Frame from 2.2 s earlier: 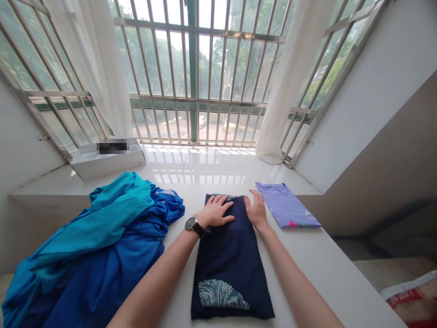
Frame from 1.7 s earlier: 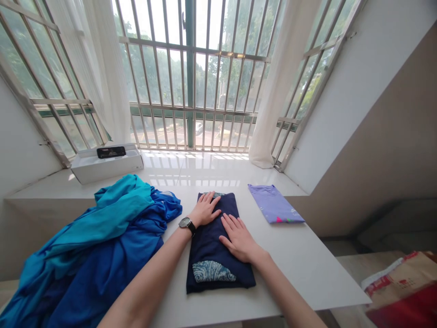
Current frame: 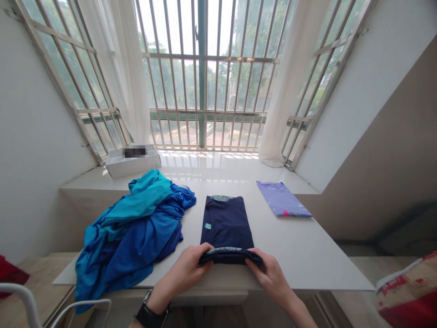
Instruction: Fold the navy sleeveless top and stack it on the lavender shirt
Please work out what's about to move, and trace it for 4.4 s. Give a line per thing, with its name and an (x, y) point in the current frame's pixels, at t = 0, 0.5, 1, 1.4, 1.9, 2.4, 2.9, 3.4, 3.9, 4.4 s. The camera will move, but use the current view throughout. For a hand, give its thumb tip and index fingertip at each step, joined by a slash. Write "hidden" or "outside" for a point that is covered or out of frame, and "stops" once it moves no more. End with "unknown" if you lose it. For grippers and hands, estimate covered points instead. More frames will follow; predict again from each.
navy sleeveless top: (227, 231) (226, 245) (226, 248) (227, 248) (228, 236) (228, 234) (230, 234) (231, 229) (233, 220) (232, 217)
left hand: (208, 264)/(215, 260) (191, 291)/(213, 277) (184, 291)/(210, 281) (183, 295)/(209, 281) (205, 256)/(207, 257) (209, 233)/(205, 239) (206, 225)/(208, 222) (222, 239)/(230, 222) (223, 223)/(222, 208) (219, 212)/(221, 202)
right hand: (247, 260)/(244, 257) (252, 295)/(240, 276) (247, 305)/(239, 276) (251, 309)/(241, 276) (252, 267)/(249, 262) (249, 242)/(251, 250) (253, 242)/(255, 256) (243, 243)/(243, 267) (233, 226)/(229, 240) (243, 207)/(242, 209)

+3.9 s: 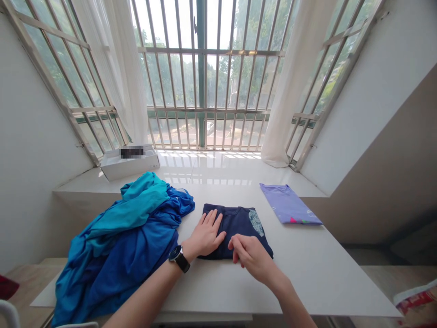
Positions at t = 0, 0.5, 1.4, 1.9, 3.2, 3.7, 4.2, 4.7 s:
navy sleeveless top: (234, 231) (234, 225) (231, 234) (235, 242) (234, 241) (235, 238) (232, 228) (234, 228)
left hand: (224, 232)/(223, 215) (219, 220)/(222, 208) (226, 220)/(228, 207) (225, 219)/(228, 209) (226, 218)/(228, 206) (226, 216)/(227, 203) (226, 211)/(226, 199) (235, 235)/(235, 218)
right hand: (235, 239)/(230, 255) (246, 214)/(245, 215) (247, 219)/(251, 224) (239, 219)/(237, 217) (240, 215)/(236, 212) (231, 218)/(234, 204) unknown

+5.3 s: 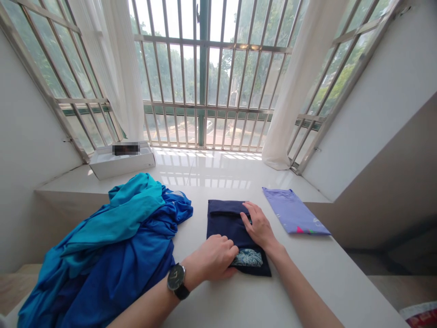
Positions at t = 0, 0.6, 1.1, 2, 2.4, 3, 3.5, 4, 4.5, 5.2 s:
navy sleeveless top: (235, 237) (230, 225) (232, 223) (231, 223) (231, 222) (231, 220) (233, 238) (242, 244) stops
left hand: (236, 273)/(231, 262) (227, 246)/(232, 237) (221, 224)/(217, 228) (213, 215)/(205, 220) (211, 215)/(209, 210) (229, 231)/(228, 214) (234, 242)/(235, 233) (247, 268)/(245, 246) (247, 267)/(243, 249) (253, 280)/(243, 244)
right hand: (243, 214)/(241, 204) (244, 262)/(233, 240) (244, 230)/(240, 225) (244, 218)/(255, 229) (244, 217)/(252, 229) (252, 209)/(252, 212) (237, 220)/(236, 219) (237, 220)/(236, 217) (236, 219)/(243, 208) (234, 223)/(236, 211)

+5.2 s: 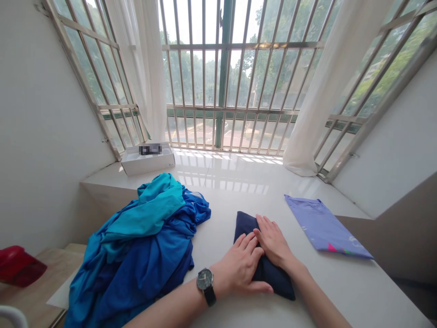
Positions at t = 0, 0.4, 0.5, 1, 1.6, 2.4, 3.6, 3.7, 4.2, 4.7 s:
navy sleeveless top: (262, 256) (262, 255) (262, 255) (263, 256) (256, 241) (252, 245) stops
left hand: (278, 297)/(265, 254) (277, 295)/(265, 254) (276, 294)/(265, 254) (273, 296)/(265, 255) (242, 248)/(254, 242) (245, 243)/(245, 234) (241, 236)/(239, 232) (240, 234)/(238, 232) (240, 230)/(236, 232) (245, 230)/(246, 231)
right hand: (254, 230)/(256, 217) (253, 230)/(254, 216) (253, 229)/(253, 216) (251, 236)/(245, 220) (259, 229)/(267, 219) (248, 241)/(248, 223) (250, 241)/(249, 222) (251, 240)/(248, 223) (254, 236)/(248, 226) (251, 239)/(246, 229)

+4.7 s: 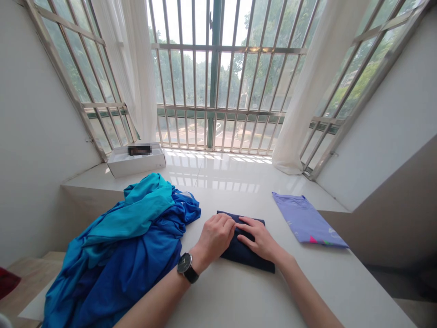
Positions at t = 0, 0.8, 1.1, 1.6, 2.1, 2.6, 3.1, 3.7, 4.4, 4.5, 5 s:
navy sleeveless top: (240, 241) (240, 237) (240, 240) (249, 301) outside outside outside (293, 288) (314, 221) stops
left hand: (233, 227)/(234, 227) (237, 235)/(237, 220) (241, 245)/(236, 225) outside/(262, 322) outside (245, 314)/(249, 300) (272, 294)/(277, 305) (281, 256)/(275, 255) (298, 209)/(295, 212) (299, 211)/(293, 212) (303, 213)/(299, 198)
right hand: (239, 236)/(234, 226) (237, 229)/(236, 217) (238, 234)/(234, 220) (296, 285)/(295, 263) unknown

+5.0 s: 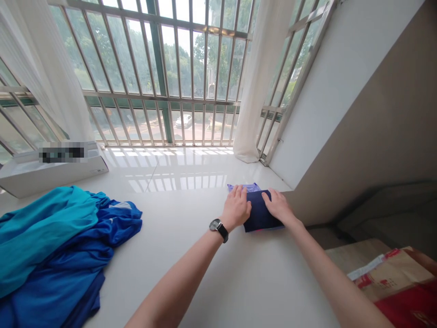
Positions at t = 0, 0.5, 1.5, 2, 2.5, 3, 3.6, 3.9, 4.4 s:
navy sleeveless top: (260, 210) (256, 211) (258, 199) (263, 196) (261, 207) (258, 204) stops
left hand: (248, 204)/(245, 189) (254, 210)/(246, 198) (255, 191)/(252, 188) (262, 196)/(254, 192) (255, 206)/(253, 205) (256, 210)/(247, 198) (262, 215)/(257, 203) (261, 213)/(255, 202) (255, 219)/(248, 215)
right hand: (265, 195)/(269, 191) (262, 201)/(266, 195) (278, 195)/(278, 205) (276, 195)/(267, 195) (267, 204)/(263, 204) (266, 200)/(263, 201) (269, 206)/(269, 201) stops

